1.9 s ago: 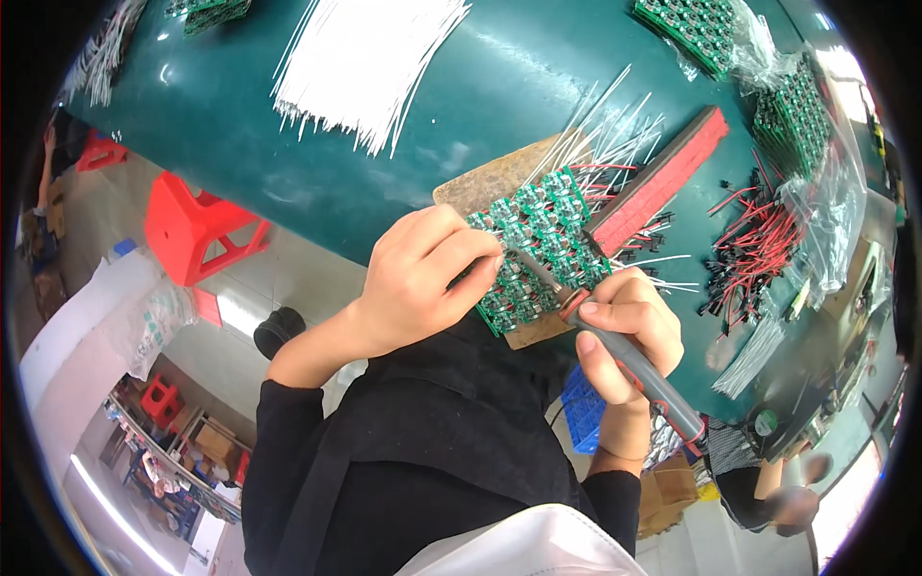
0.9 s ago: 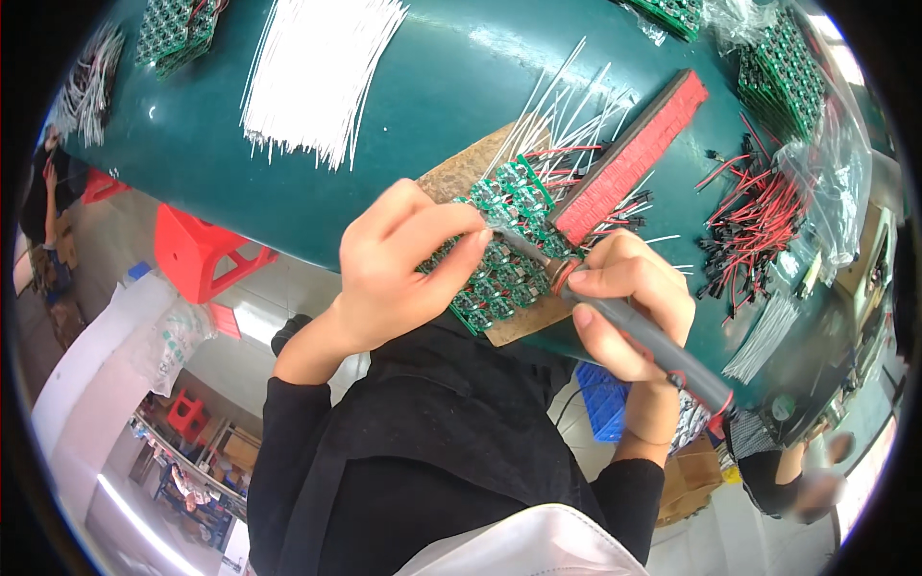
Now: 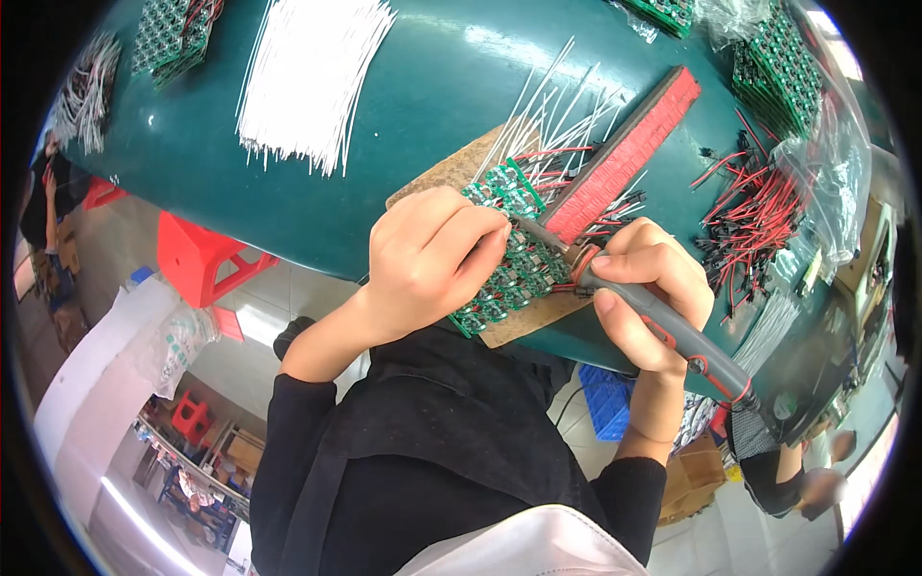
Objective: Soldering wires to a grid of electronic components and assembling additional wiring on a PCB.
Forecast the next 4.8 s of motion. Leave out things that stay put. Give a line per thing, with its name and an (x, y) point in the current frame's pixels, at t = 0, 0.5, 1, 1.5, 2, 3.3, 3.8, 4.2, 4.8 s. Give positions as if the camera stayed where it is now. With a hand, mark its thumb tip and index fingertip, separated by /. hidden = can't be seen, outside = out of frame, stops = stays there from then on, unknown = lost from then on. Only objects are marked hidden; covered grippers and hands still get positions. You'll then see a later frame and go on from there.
grey and red soldering iron: (631, 300) (626, 346) (567, 339) (546, 355) (511, 350) (465, 378) (486, 370) (465, 398) (436, 380)
thin solder wire: (510, 219) (506, 209) (502, 199) (469, 216) (476, 215) (444, 251) (409, 236) (398, 259) (416, 251)
left hand: (493, 231)/(495, 223) (121, 395)/(148, 386) (491, 204)/(490, 195) (463, 218)/(458, 207) (459, 214)/(455, 210) (431, 250)/(427, 242) (406, 244)/(397, 235) (399, 259)/(392, 253) (405, 251)/(397, 248)
right hand: (599, 294)/(604, 268) (602, 330)/(631, 318) (537, 305)/(565, 295) (528, 331)/(553, 328) (500, 324)/(515, 319) (457, 350)/(462, 348) (476, 337)/(483, 334) (460, 369)/(467, 370) (439, 356)/(439, 355)

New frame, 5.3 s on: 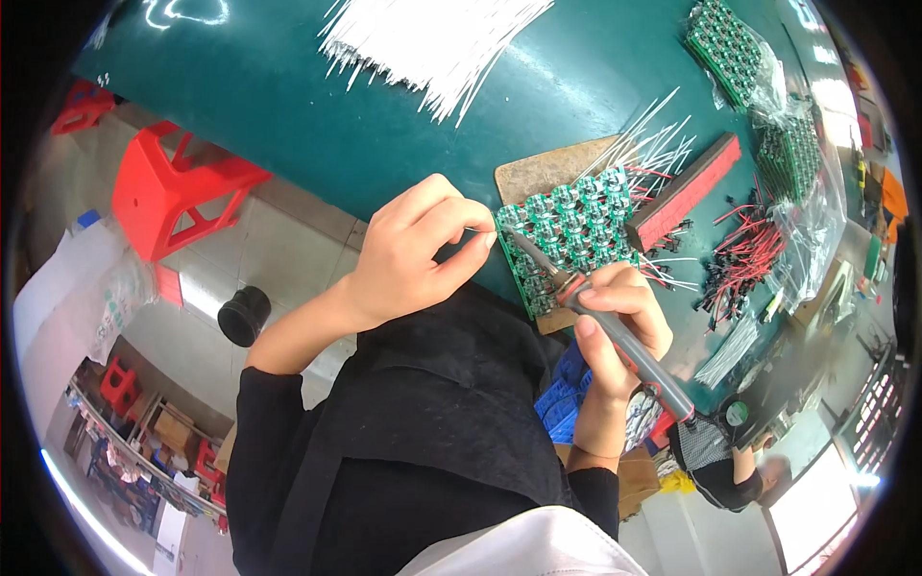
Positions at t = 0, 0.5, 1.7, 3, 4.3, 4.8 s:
grey and red soldering iron: (601, 317) (628, 325) (627, 315) (665, 294) (682, 284) (706, 305)
thin solder wire: (491, 233) (491, 220) (503, 210) (559, 203) (583, 191) (604, 130)
left hand: (482, 232)/(486, 229) (489, 221)/(488, 213) (499, 215)/(508, 211) (547, 207)/(549, 201) (567, 193)/(577, 185) (598, 138)/(599, 115)
right hand: (576, 316)/(587, 297) (602, 323)/(618, 303) (599, 311)/(612, 292) (640, 290)/(655, 269) (653, 274)/(667, 256) (690, 296)/(707, 281)

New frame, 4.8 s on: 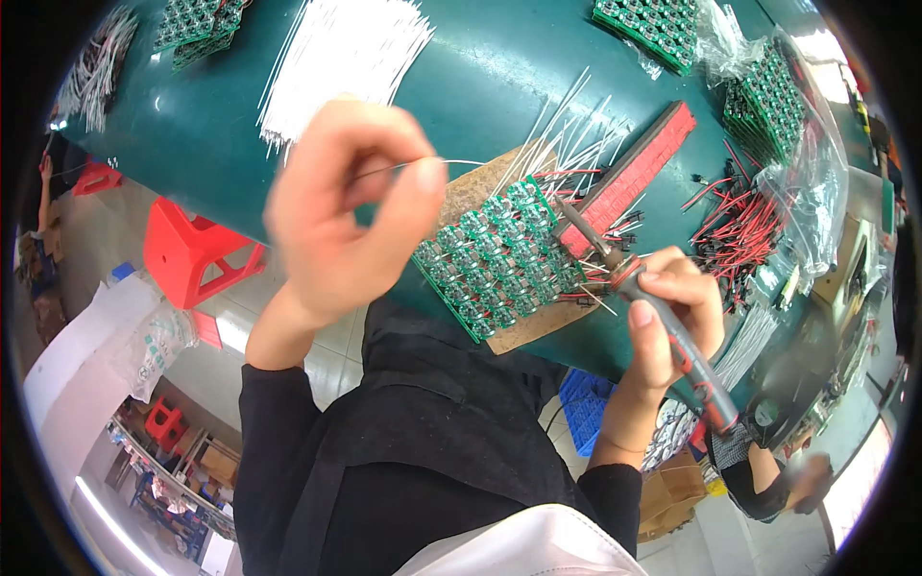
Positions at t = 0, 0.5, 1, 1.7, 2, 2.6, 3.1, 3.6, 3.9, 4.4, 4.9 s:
grey and red soldering iron: (651, 310) (568, 318) (552, 324) (515, 339) (511, 359) (479, 358) (475, 365) (472, 379) (450, 379) (437, 376) (541, 353)
thin solder wire: (432, 161) (490, 178) (489, 185) (483, 205) (444, 209) (449, 207) (435, 230) (424, 228) (414, 250) (426, 247) (380, 217)
left hand: (434, 170)/(414, 152) (491, 187)/(484, 177) (482, 197)/(479, 187) (472, 209)/(470, 203) (444, 209)/(440, 205) (451, 219)/(448, 213) (433, 235)/(431, 228) (417, 233)/(415, 225) (410, 250)/(406, 245) (420, 244)/(416, 240) (376, 217)/(386, 216)
right hand: (630, 302)/(650, 282) (539, 292)/(568, 289) (528, 295)/(551, 290) (498, 307)/(514, 300) (493, 331)/(510, 323) (473, 323)/(479, 320) (463, 333)/(470, 329) (462, 348)/(469, 345) (442, 349)/(445, 345) (433, 344)/(433, 342) (484, 341)/(518, 329)

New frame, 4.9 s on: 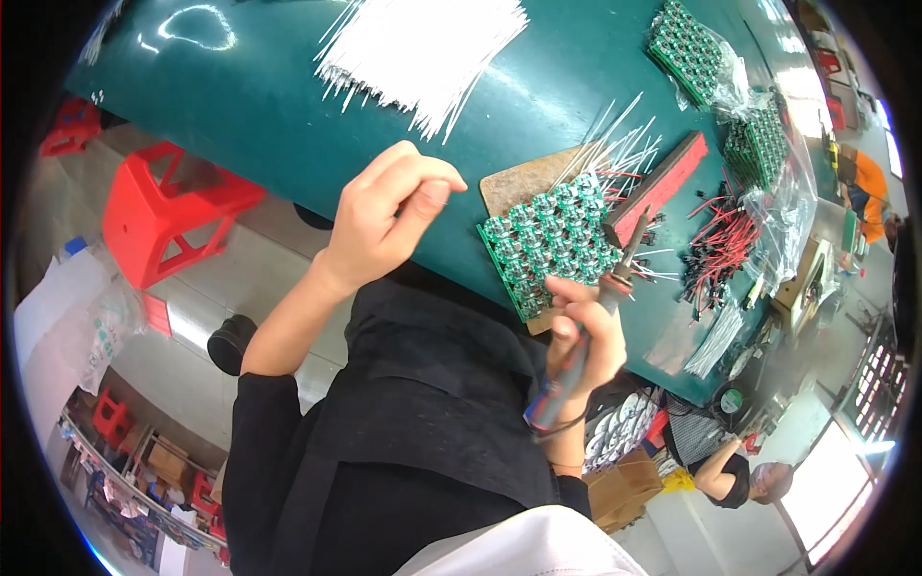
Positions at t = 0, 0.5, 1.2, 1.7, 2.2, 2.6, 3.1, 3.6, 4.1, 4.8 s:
grey and red soldering iron: (594, 328) (554, 297) (684, 345) (690, 341) (644, 325) (657, 333) (641, 331) (656, 321) (596, 319) (618, 318)
green circuit board panel with wires: (552, 245) (541, 242) (631, 252) (646, 247) (595, 246) (564, 243) (562, 246) (552, 244) (565, 243) (585, 246)
thin solder wire: (449, 184) hidden hidden (464, 252) hidden hidden hidden hidden hidden hidden
left hand: (449, 183)/(452, 185) (395, 186)/(403, 210) (591, 230)/(608, 221) (621, 230)/(627, 213) (572, 225)/(573, 201) (539, 218)/(545, 189) (534, 217)/(550, 199) (534, 216)/(541, 197) (532, 215)/(513, 196) (534, 97)/(535, 117)
right hand: (544, 316)/(565, 308) (484, 301)/(534, 298) (637, 304)/(678, 325) (655, 303)/(688, 317) (589, 304)/(610, 315) (665, 345)/(663, 297) (638, 332)/(638, 294) (596, 360)/(634, 325) (523, 318)/(580, 338) (556, 311)/(602, 327)

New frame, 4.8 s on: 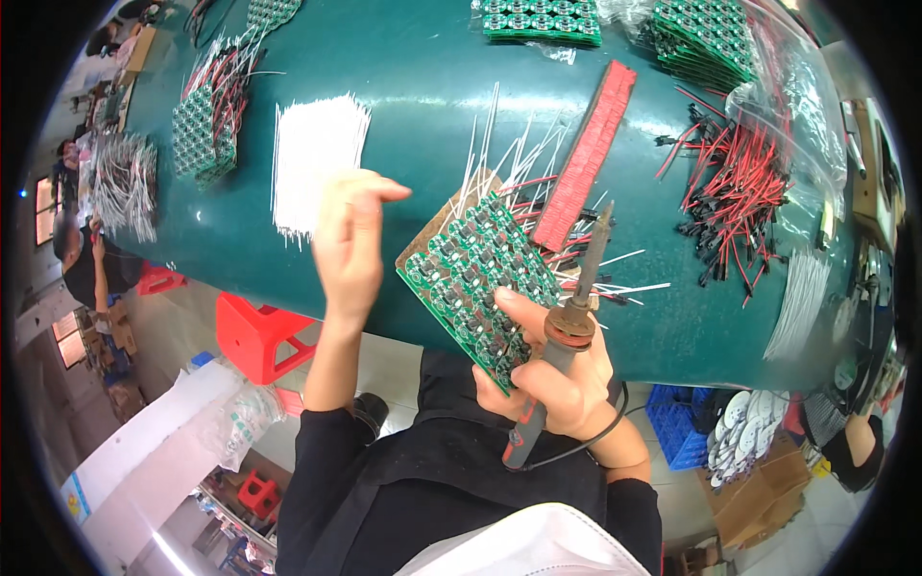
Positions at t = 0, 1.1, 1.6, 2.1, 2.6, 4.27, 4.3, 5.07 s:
grey and red soldering iron: (562, 348) (572, 332) (565, 323) (569, 322) (565, 325) (579, 325) (578, 325) (601, 228)
green circuit board panel with wires: (481, 288) (463, 278) (463, 277) (469, 279) (464, 278) (477, 270) (476, 271) (467, 269)
thin solder wire: hidden (379, 313) (377, 312) (380, 309) (377, 312) (384, 289) (383, 290) (375, 282)
left hand: (366, 191)/(397, 195) (406, 303)/(412, 256) (404, 301)/(413, 260) (404, 297)/(413, 257) (402, 299)/(410, 260) (401, 279)/(419, 255) (401, 279)/(420, 254) (395, 271)/(416, 248)
right hand: (482, 358)/(523, 366) (512, 334)/(538, 348) (517, 326)/(534, 338) (518, 325)/(528, 336) (520, 321)/(533, 336) (533, 316)/(546, 334) (534, 316)/(546, 335) (590, 259)/(580, 246)

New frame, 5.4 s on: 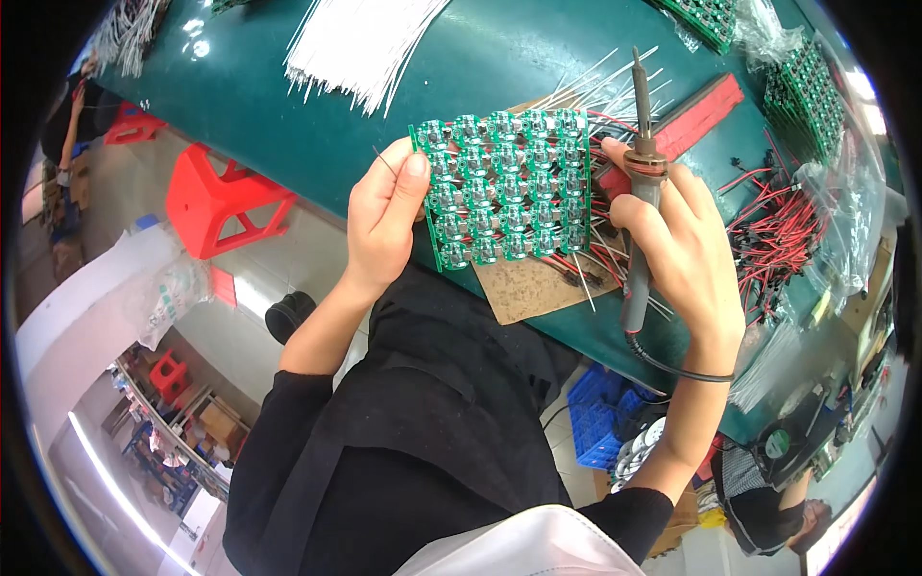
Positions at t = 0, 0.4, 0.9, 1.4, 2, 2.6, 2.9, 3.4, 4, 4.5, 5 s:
grey and red soldering iron: (644, 199) (661, 206) (670, 227) (669, 231) (672, 229) (711, 431) (755, 441) hidden hidden hidden (793, 456)
green circuit board panel with wires: (504, 189) (476, 192) (471, 194) (471, 197) (411, 189) outside stops
thin solder wire: (385, 161) (356, 151) (353, 150) (353, 159) (281, 154) (251, 154) (240, 154) (226, 154) (238, 163) (254, 141) (254, 175)
long red and black block: (671, 137) (680, 145) (691, 151) (688, 152) (691, 148) (691, 148) (691, 148) (691, 148) (691, 148) (691, 148) (680, 130)
left hand: (416, 153)/(447, 144) (389, 147)/(421, 141) (388, 151)/(417, 142) (387, 158)/(418, 149) (308, 143)/(342, 131) (186, 73)/(225, 48) (196, 147)/(201, 161) (220, 163)/(223, 160) (244, 162)/(239, 170) (255, 137)/(252, 142) (229, 160)/(220, 158)
right hand: (631, 224)/(623, 208) (640, 238)/(633, 221) (658, 255)/(661, 242) (653, 258)/(650, 243) (662, 243)/(661, 233) (715, 381)/(747, 388) (746, 436)/(753, 441) (831, 219)/(829, 199) (820, 370)/(824, 349) (792, 454)/(802, 436) (647, 171)/(631, 134)

